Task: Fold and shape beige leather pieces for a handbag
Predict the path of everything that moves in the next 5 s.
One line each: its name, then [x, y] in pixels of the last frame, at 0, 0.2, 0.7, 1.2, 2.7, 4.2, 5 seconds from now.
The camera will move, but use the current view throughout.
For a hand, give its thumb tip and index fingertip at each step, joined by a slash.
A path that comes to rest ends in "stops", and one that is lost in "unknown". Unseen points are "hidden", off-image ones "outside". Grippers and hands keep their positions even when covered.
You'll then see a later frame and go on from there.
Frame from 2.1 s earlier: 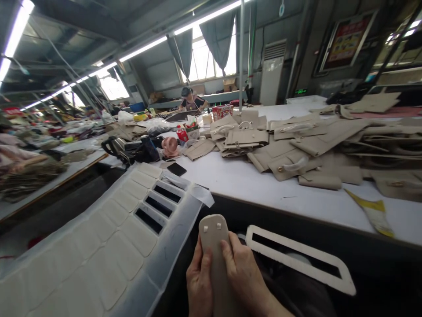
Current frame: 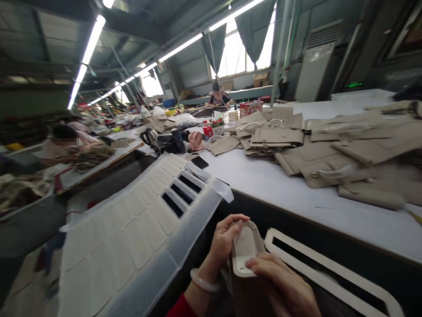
beige leather handbag body: [247, 264] [257, 270] [262, 277] [252, 267] [228, 264] [252, 266] [260, 273]
studded beige base panel: hidden [261, 288] [262, 277] [254, 271] [234, 267] [253, 264] [260, 273]
left hand: [245, 224]/[249, 222] [247, 223]/[252, 222] [233, 217]/[253, 221] [244, 227]/[245, 222] unknown

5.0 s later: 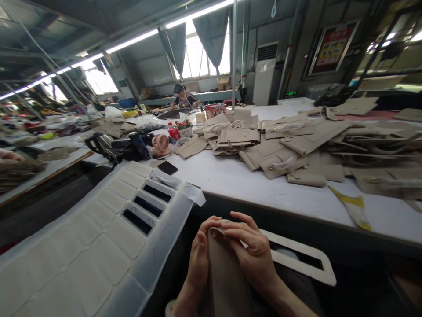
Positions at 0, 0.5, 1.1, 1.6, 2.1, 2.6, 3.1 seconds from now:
beige leather handbag body: [226, 275] [226, 283] [223, 278] [221, 270] [223, 268] [226, 264] [225, 255]
studded beige base panel: [226, 275] [226, 290] [223, 301] [225, 306] [227, 312] [220, 281] [218, 279]
left hand: [199, 232]/[217, 226] [219, 237]/[222, 223] [223, 241]/[230, 231] [220, 239]/[228, 231] [219, 237]/[228, 229] [208, 245]/[210, 223] [208, 236]/[205, 228]
right hand: [228, 235]/[221, 238] [228, 252]/[224, 257] [233, 285]/[224, 291] unknown

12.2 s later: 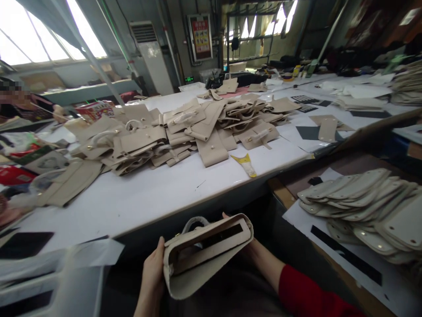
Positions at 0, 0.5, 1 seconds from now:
beige leather handbag body: [204, 267] [207, 257] [210, 248]

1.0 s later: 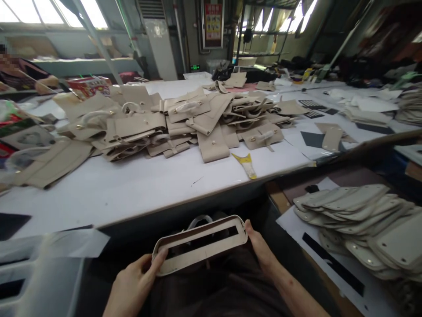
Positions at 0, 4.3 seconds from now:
left hand: [165, 251]/[159, 270] outside
right hand: [244, 222]/[235, 233] outside

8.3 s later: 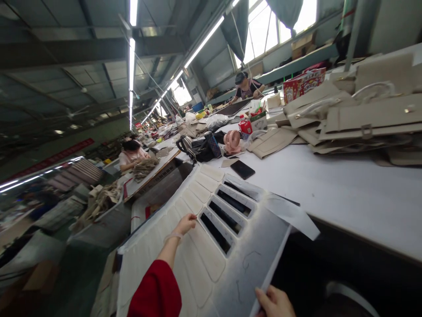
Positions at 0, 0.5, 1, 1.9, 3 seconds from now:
left hand: [200, 218]/[199, 217] [198, 221]/[196, 221] [195, 218]/[192, 220] [195, 232]/[196, 241] unknown

